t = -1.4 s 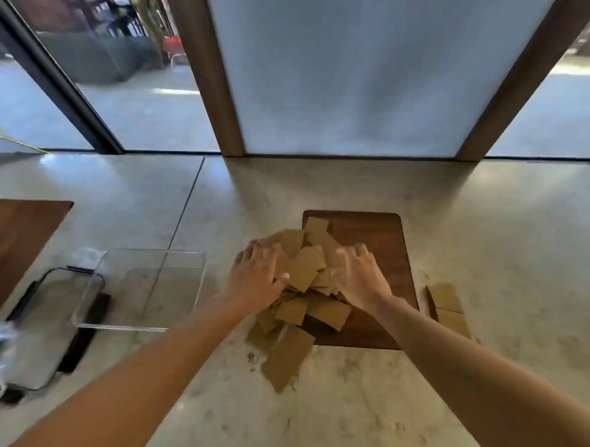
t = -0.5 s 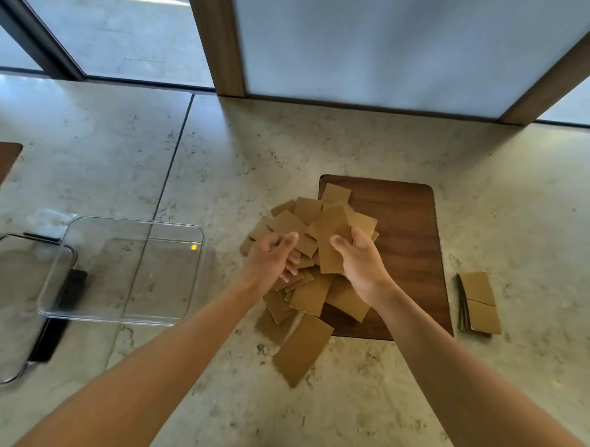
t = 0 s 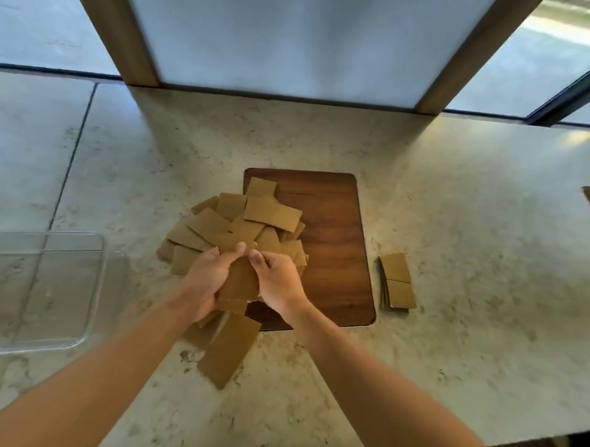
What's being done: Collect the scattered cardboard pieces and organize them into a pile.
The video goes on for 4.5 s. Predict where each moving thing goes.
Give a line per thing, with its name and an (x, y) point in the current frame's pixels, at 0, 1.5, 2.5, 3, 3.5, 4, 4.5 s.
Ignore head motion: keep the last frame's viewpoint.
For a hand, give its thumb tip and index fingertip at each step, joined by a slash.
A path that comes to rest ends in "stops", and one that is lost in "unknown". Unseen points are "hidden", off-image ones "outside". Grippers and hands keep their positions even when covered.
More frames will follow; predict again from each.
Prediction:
stack of brown cardboard pieces: (239, 279) (199, 237) (208, 240) (221, 241) (233, 237) (222, 246) (233, 243)
left hand: (244, 244)/(250, 251) (209, 212)/(208, 205) (213, 198)/(223, 208) (233, 205)/(250, 215) (238, 208)/(248, 213) (212, 199)/(235, 212) (246, 209)/(257, 223)
right hand: (252, 249)/(247, 275) (271, 205)/(287, 194) (282, 200)/(279, 201) (250, 234)/(229, 237) (247, 216)/(242, 214) (297, 223)/(300, 221) (273, 218)/(271, 220)

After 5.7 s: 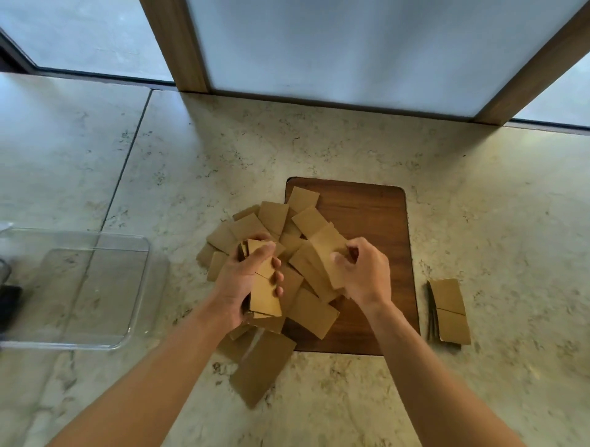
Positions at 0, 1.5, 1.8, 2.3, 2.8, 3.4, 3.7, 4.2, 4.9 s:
stack of brown cardboard pieces: (264, 279) (281, 306) (270, 315) (257, 314) (242, 272) (268, 253) (247, 241) (241, 225) (216, 249)
left hand: (278, 251)/(275, 241) (287, 265)/(288, 270) (266, 252)/(299, 282) (274, 302)/(270, 273) (235, 237)/(260, 239) (279, 231)/(262, 218) (259, 219)/(248, 205) (242, 198)/(251, 194) (225, 241)/(235, 216)
right hand: (332, 251)/(340, 246) (344, 264)/(352, 247) (295, 275)/(281, 267) (261, 280)/(261, 266) (306, 233)/(322, 220) (293, 228)/(297, 230) (266, 235)/(277, 270) (331, 186)/(350, 181) (276, 225)/(288, 216)

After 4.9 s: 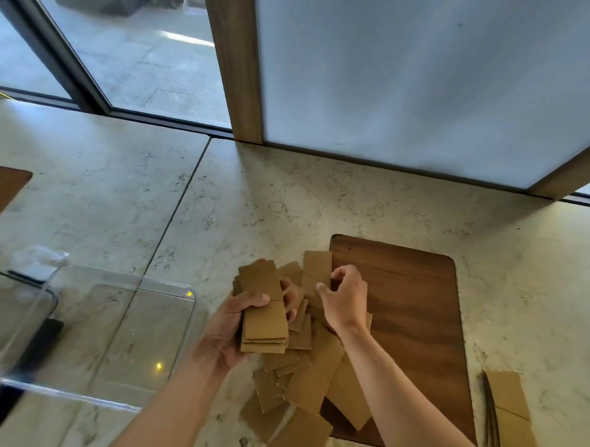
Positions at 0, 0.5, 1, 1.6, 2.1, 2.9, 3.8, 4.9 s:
stack of brown cardboard pieces: (263, 308) (256, 313) (238, 325) (268, 344) (231, 349) (228, 345) (256, 325) (401, 265)
left hand: (275, 303)/(282, 273) (256, 275)/(259, 269) (248, 309)/(229, 282) (275, 317)/(293, 310) (230, 324)/(232, 301) (226, 318)/(248, 304) (256, 303)/(252, 295) (387, 251)/(382, 242)
right hand: (319, 283)/(332, 275) (321, 262)/(332, 256) (265, 302)/(286, 279) (247, 312)/(248, 279) (297, 283)/(303, 277) (276, 320)/(293, 295) (263, 317)/(282, 340) (413, 268)/(421, 250)

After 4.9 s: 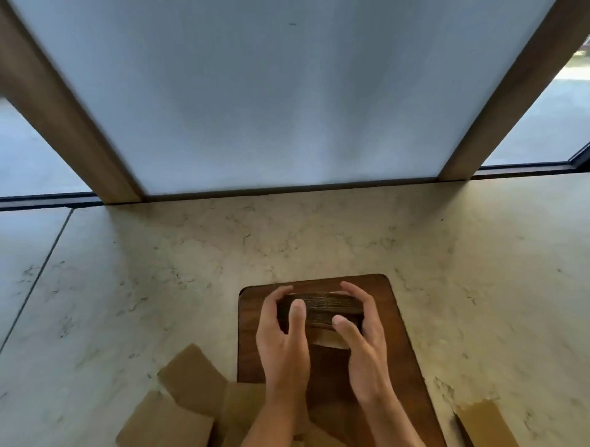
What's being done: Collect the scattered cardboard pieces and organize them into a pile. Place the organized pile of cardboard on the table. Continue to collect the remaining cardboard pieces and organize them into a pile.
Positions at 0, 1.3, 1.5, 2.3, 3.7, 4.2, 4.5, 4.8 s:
stack of brown cardboard pieces: (320, 312) (368, 402) (496, 426) (482, 433) outside outside stops
left hand: (296, 300)/(294, 286) (395, 308)/(379, 333) (415, 340)/(428, 365) (477, 400)/(475, 420) (514, 397)/(470, 361) outside outside outside
right hand: (331, 314)/(339, 283) (352, 408)/(363, 353) (523, 446)/(501, 406) (516, 444)/(506, 443) (541, 431)/(536, 386) outside/(315, 423) outside outside

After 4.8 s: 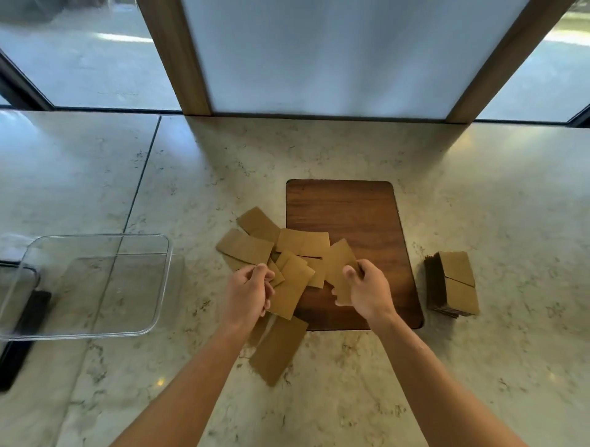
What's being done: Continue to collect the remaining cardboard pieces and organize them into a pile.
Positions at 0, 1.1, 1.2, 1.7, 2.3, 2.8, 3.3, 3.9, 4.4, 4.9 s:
stack of brown cardboard pieces: (342, 269) (241, 281) (244, 280) (241, 272) (271, 261) (261, 245) (262, 259) (261, 258) (252, 261) (240, 266)
left hand: (262, 267)/(273, 280) (238, 252)/(241, 248) (249, 251)/(256, 264) (243, 244)/(251, 247) (283, 228)/(279, 226) (271, 235)/(251, 206) (266, 237)/(261, 221) (261, 233)/(258, 219) (253, 217)/(272, 236) (237, 235)/(250, 236)
right hand: (346, 266)/(343, 271) (320, 261)/(335, 259) (331, 260)/(350, 249) (284, 289)/(288, 250) (343, 266)/(346, 269) (298, 236)/(317, 223) (299, 234)/(316, 241) (285, 224)/(282, 218) (289, 237)/(283, 223) (286, 292)/(294, 261)

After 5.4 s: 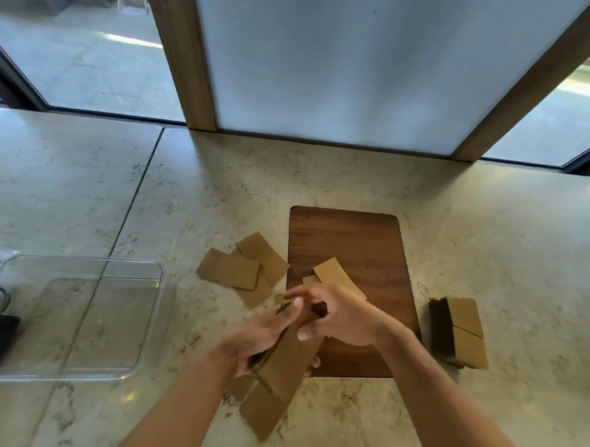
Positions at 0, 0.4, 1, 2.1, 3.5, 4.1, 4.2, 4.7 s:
stack of brown cardboard pieces: (286, 348) (282, 313) (283, 316) (267, 316) (263, 322) (254, 347) (258, 364) (233, 316)
brown cardboard piece: hidden (348, 290) (348, 290) (348, 290) (324, 280) (263, 339) (245, 373) hidden
left hand: (306, 301)/(317, 318) (281, 272)/(288, 275) (304, 307)/(306, 280) (265, 282)/(280, 287) (265, 281)/(272, 285) (259, 289)/(296, 309) (265, 312)/(296, 323) (222, 285)/(260, 285)
right hand: (295, 334)/(282, 297) (339, 290)/(359, 277) (306, 293)/(309, 261) (305, 291)/(293, 295) (328, 273)/(326, 259) (277, 327)/(262, 313) (266, 348)/(250, 322) (254, 302)/(246, 304)

